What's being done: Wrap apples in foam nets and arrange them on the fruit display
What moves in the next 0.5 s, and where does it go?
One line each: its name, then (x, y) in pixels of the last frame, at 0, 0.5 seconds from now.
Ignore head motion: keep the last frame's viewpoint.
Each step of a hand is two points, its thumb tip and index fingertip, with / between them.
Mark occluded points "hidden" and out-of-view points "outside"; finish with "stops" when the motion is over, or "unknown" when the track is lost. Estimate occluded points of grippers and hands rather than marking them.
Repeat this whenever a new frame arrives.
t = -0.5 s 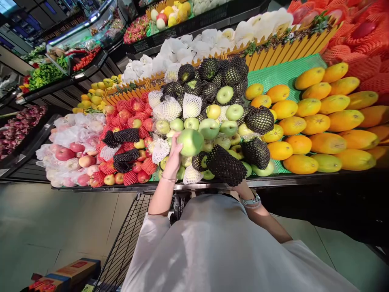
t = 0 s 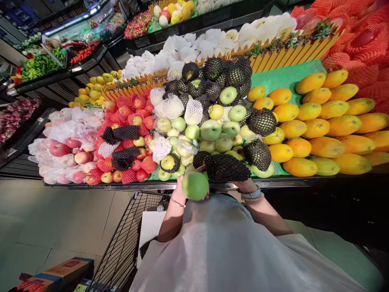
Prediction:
black foam net: (219, 160) (210, 156)
green apple: (195, 185) (195, 175)
left hand: (181, 173)/(206, 170) (178, 168)/(190, 164)

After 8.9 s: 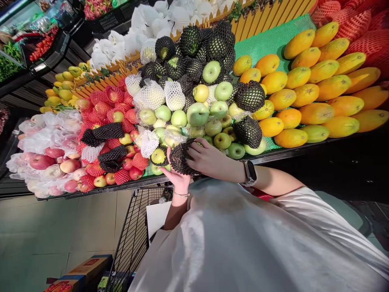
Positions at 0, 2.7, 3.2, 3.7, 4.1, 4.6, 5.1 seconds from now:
black foam net: (182, 158) (183, 159) (180, 166) (190, 161) (235, 114) stops
green apple: (182, 158) (183, 160) (180, 166) (190, 161) (235, 114) (235, 113) (238, 114)
black foam net: (113, 155) (113, 155) (113, 155) (113, 155) (113, 155) (113, 157) (139, 158)
right hand: (190, 161)/(190, 162) (180, 178)/(170, 173) (178, 182)/(171, 174) (188, 178)/(183, 161) (227, 124)/(233, 106) (227, 120)/(237, 102) (231, 138)/(225, 135)

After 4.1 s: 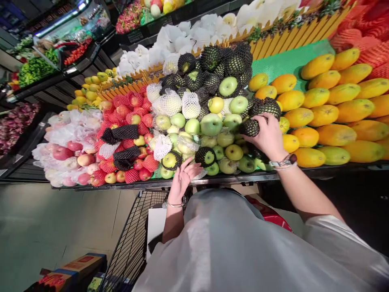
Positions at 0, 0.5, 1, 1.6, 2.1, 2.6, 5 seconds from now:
black foam net: (127, 154) (128, 155) (153, 159) (199, 167) (218, 161) (216, 160) hidden
left hand: (180, 165)/(192, 158) (131, 159)/(126, 155) unknown
right hand: (241, 136)/(249, 120) (242, 132)/(253, 116) (247, 150)/(240, 147) (217, 169)/(209, 166) (223, 168)/(218, 169) (229, 166)/(227, 173) unknown

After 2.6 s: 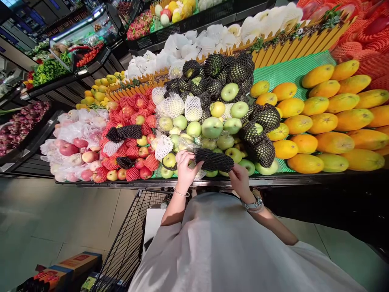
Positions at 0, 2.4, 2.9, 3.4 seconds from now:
black foam net: (214, 161) hidden (294, 177) (295, 179)
left hand: (202, 160)/(196, 161) (180, 129)/(180, 125) (246, 170)/(250, 159) (248, 177)/(251, 159)

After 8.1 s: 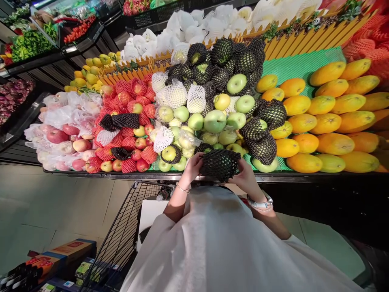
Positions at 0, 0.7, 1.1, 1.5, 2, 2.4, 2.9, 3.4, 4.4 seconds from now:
black foam net: (219, 164) (214, 161) (223, 169) (251, 176) (247, 167) (247, 167) (245, 165) (254, 165) (254, 165)
green apple: (217, 164) (214, 161) (223, 169) (251, 176) (247, 167) (247, 167) (245, 165) (254, 165) (254, 165)
black foam net: (121, 153) (121, 153) (121, 153) (121, 153) (121, 153) (120, 155) (120, 154) (198, 159) (212, 165)
right hand: (225, 174)/(224, 158) (244, 167)/(240, 159) (220, 188)/(222, 159) (245, 185)/(256, 168) (244, 176)/(249, 159) (238, 173)/(247, 163) (237, 172)/(248, 163) (240, 172)/(234, 165) (233, 163)/(227, 166)

